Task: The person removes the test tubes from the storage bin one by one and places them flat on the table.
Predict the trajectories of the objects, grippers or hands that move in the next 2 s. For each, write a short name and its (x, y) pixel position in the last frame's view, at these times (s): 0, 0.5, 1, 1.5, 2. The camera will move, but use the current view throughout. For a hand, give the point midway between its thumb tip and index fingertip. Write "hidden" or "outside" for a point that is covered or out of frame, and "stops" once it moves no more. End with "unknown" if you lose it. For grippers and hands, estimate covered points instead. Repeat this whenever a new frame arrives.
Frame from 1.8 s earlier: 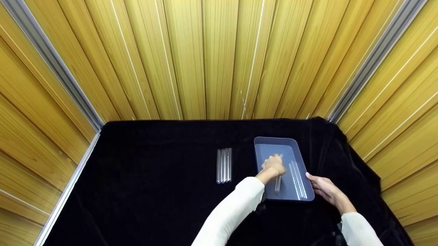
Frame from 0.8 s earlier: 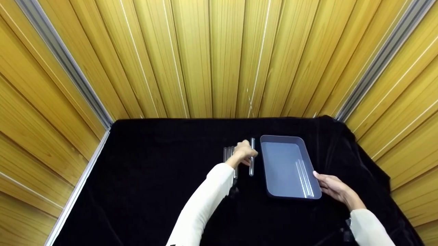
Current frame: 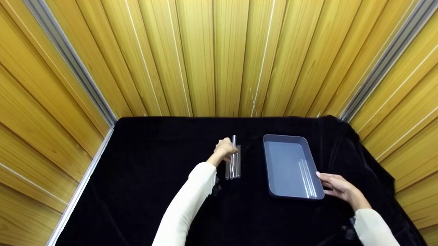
clear glass test tube: (233, 154) (225, 156) (222, 163) (224, 163) hidden
left hand: (237, 153) (227, 155) (225, 161) (227, 158) unknown

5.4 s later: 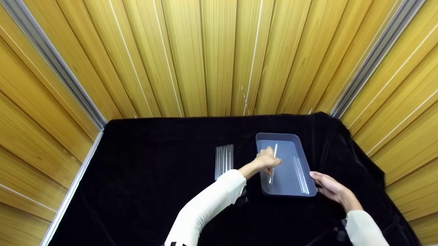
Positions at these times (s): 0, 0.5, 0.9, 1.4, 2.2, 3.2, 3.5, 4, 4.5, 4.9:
clear glass test tube: (273, 163) (260, 160) (244, 153) (226, 150) (213, 162) stops
left hand: (279, 162) (264, 159) (248, 152) (230, 149) (215, 160) (216, 160) (216, 155) (256, 153) (293, 174) (299, 177)

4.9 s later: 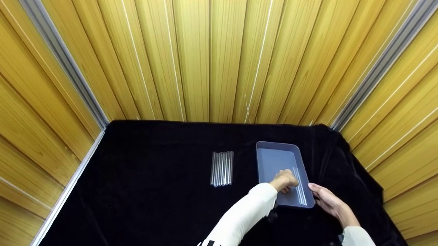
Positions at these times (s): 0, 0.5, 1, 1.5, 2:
clear glass test tube: (298, 186) (296, 186) (292, 184) (290, 181) (282, 168)
left hand: (298, 187) (299, 189) (295, 190) (294, 184) (287, 172)

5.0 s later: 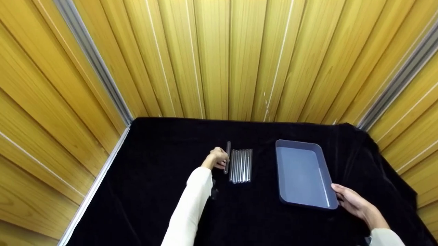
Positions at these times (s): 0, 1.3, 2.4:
left hand: (230, 161) (230, 165) (278, 160)

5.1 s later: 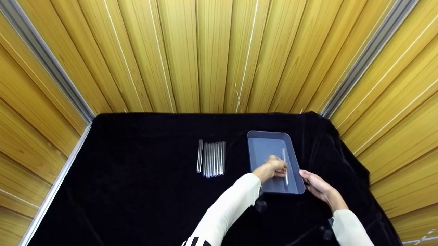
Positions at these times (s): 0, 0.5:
clear glass test tube: (285, 167) (271, 154)
left hand: (290, 169) (275, 157)

